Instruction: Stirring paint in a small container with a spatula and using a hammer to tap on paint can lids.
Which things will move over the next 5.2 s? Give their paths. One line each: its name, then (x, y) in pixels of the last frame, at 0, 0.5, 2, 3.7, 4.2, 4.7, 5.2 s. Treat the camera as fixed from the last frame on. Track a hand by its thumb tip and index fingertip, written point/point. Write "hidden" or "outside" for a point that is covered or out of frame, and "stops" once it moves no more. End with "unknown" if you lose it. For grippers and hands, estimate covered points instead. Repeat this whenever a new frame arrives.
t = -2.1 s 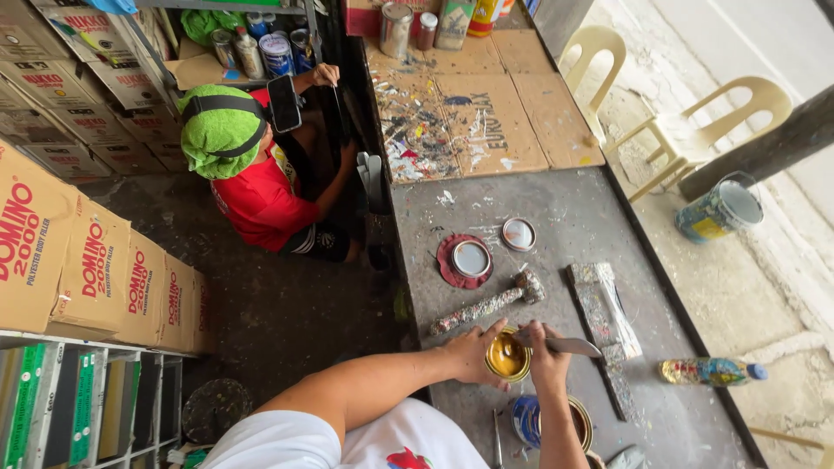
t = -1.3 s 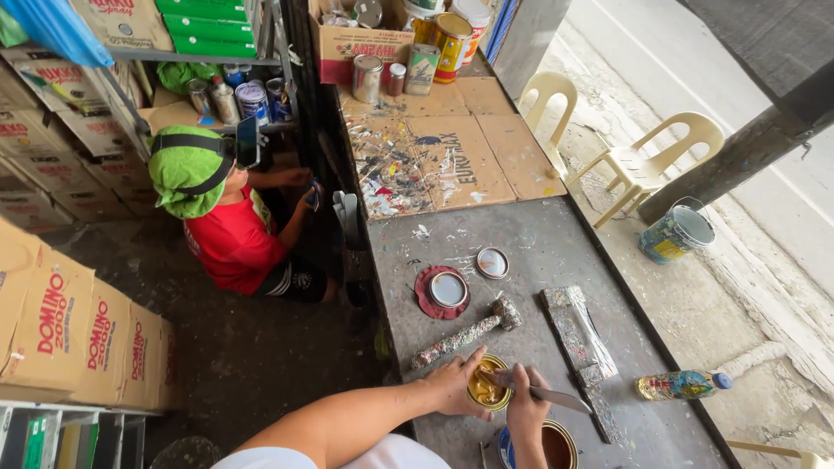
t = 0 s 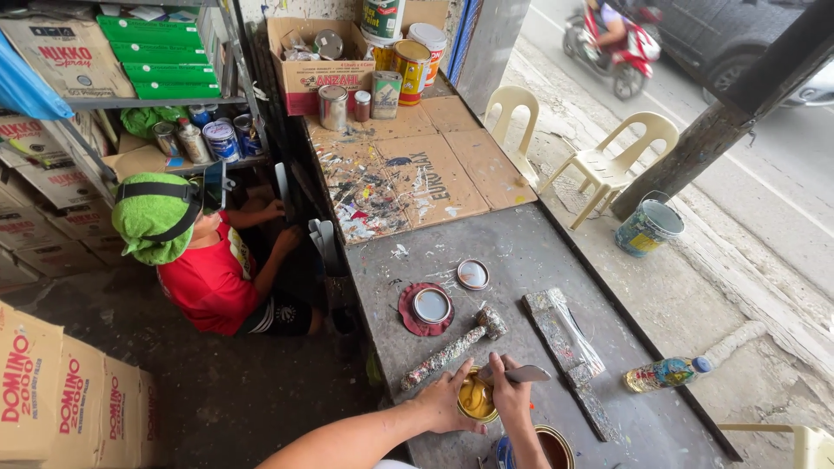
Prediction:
long metal mixing spatula: (511, 375) (529, 395) (529, 407) (499, 384) (499, 389) (514, 383) (513, 408)
right hand: (492, 355)/(497, 379) (515, 369)/(506, 387) (507, 384)/(498, 401) (484, 366)/(480, 375) (486, 378)/(484, 397) (507, 363)/(499, 393) (529, 389)/(509, 399)

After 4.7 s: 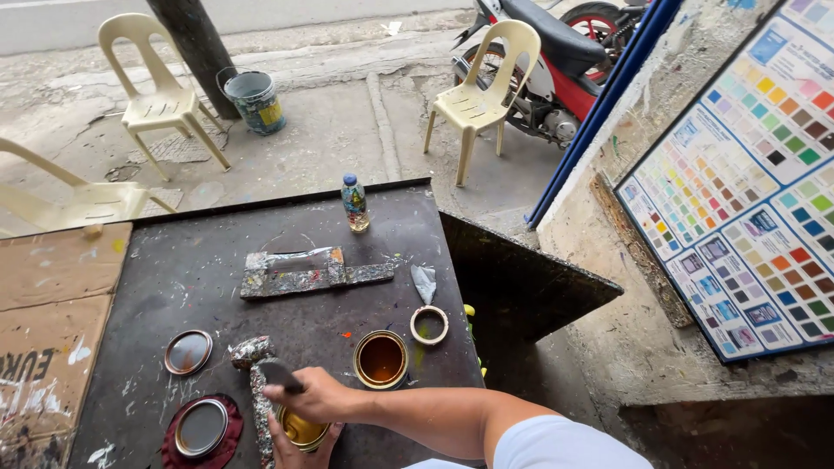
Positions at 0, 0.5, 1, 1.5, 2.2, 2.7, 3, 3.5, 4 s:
long metal mixing spatula: (288, 386) (322, 379) (286, 388) (336, 354) (295, 360) (322, 355) (296, 356) (323, 350) (298, 367)
left hand: (339, 426)/(267, 415) (335, 425)/(264, 412) (330, 426)/(257, 416) (328, 438)/(253, 422) (324, 447)/(250, 428) (325, 450)/(253, 426) (323, 452)/(254, 427) (325, 445)/(255, 421) (324, 444)/(254, 422)
right hand: (262, 390)/(292, 406) (308, 356)/(312, 380) (252, 395)/(277, 404) (311, 343)/(320, 361) (268, 369)/(284, 377) (297, 354)/(300, 368) (267, 365)/(282, 370) (296, 350)/(307, 368) (269, 376)/(290, 388)

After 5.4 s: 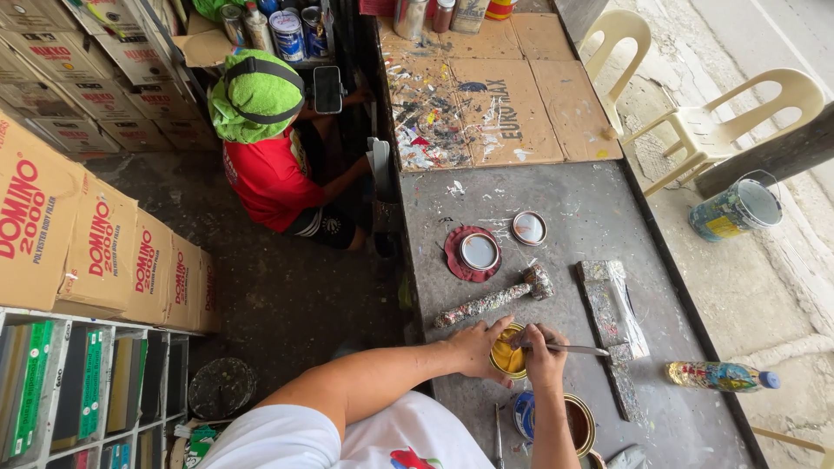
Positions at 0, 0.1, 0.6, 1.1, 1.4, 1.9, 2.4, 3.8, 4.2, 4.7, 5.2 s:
long metal mixing spatula: (555, 347) (555, 353) (549, 358) (552, 372) (565, 382) (570, 368) (564, 343) (569, 369) (558, 342) (570, 370) (578, 360)
left hand: (514, 388)/(512, 314) (512, 389)/(511, 315) (508, 382)/(516, 312) (503, 367)/(527, 306) (500, 344)/(528, 306) (494, 348)/(528, 305) (497, 361)/(523, 302) (504, 371)/(526, 309) stops
right hand: (528, 326)/(515, 338) (531, 330)/(517, 341) (531, 331)/(520, 345) (535, 340)/(539, 349) (558, 355)/(546, 355) (556, 340)/(545, 347) (545, 318)/(533, 334) (568, 338)/(540, 346) (552, 315)/(537, 338) (568, 343)/(546, 354) (570, 331)/(564, 340)

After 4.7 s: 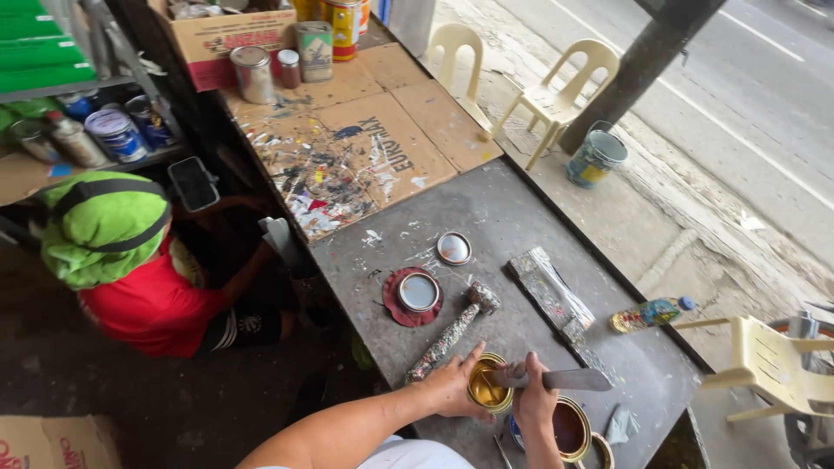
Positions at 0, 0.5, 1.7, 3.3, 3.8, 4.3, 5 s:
long metal mixing spatula: (545, 379) (546, 365) (569, 395) (529, 370) (495, 361) (522, 362) (507, 362)
right hand: (532, 354)/(517, 374) (529, 340)/(527, 351) (556, 364)/(541, 384) (514, 344)/(518, 377) (482, 356)/(479, 352) (510, 342)/(508, 369) (492, 347)/(492, 364)

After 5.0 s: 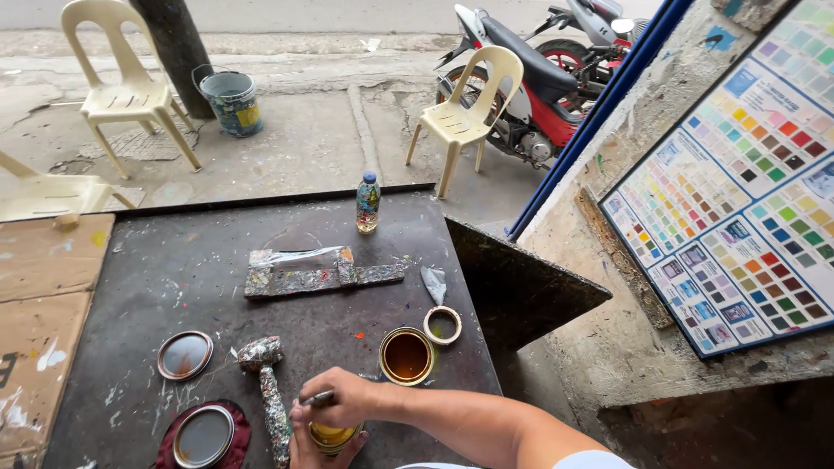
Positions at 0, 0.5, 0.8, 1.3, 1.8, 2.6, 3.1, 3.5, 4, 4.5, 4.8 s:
long metal mixing spatula: (321, 400) (351, 357) (358, 379) (330, 378) (382, 358) (345, 376) (359, 381) (335, 380) (338, 401) (336, 393) (335, 383)
right hand: (296, 414)/(314, 417) (329, 353)/(332, 378) (324, 390)/(338, 393) (301, 386)/(323, 403) (370, 331)/(366, 367) (310, 385)/(328, 413) (308, 397)/(330, 416) (296, 398)/(318, 413) (301, 430)/(337, 433) (298, 429)/(315, 432) (303, 401)/(322, 420)

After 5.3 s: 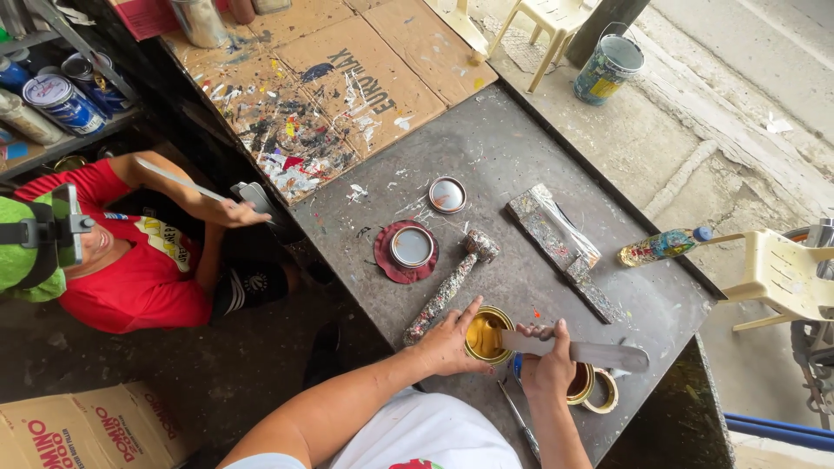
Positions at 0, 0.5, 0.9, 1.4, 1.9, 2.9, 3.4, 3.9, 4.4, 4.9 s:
long metal mixing spatula: (567, 349) (538, 316) (551, 332) (523, 313) (558, 327) (541, 326) (528, 318) (542, 344) (530, 316) (531, 326)
right hand: (561, 321)/(548, 338) (513, 296)/(507, 317) (548, 305)/(532, 325) (500, 298)/(510, 319) (557, 301)/(540, 314) (533, 300)/(518, 320) (505, 298)/(512, 323) (521, 321)/(501, 336) (511, 296)/(502, 319) (501, 306)/(508, 320)

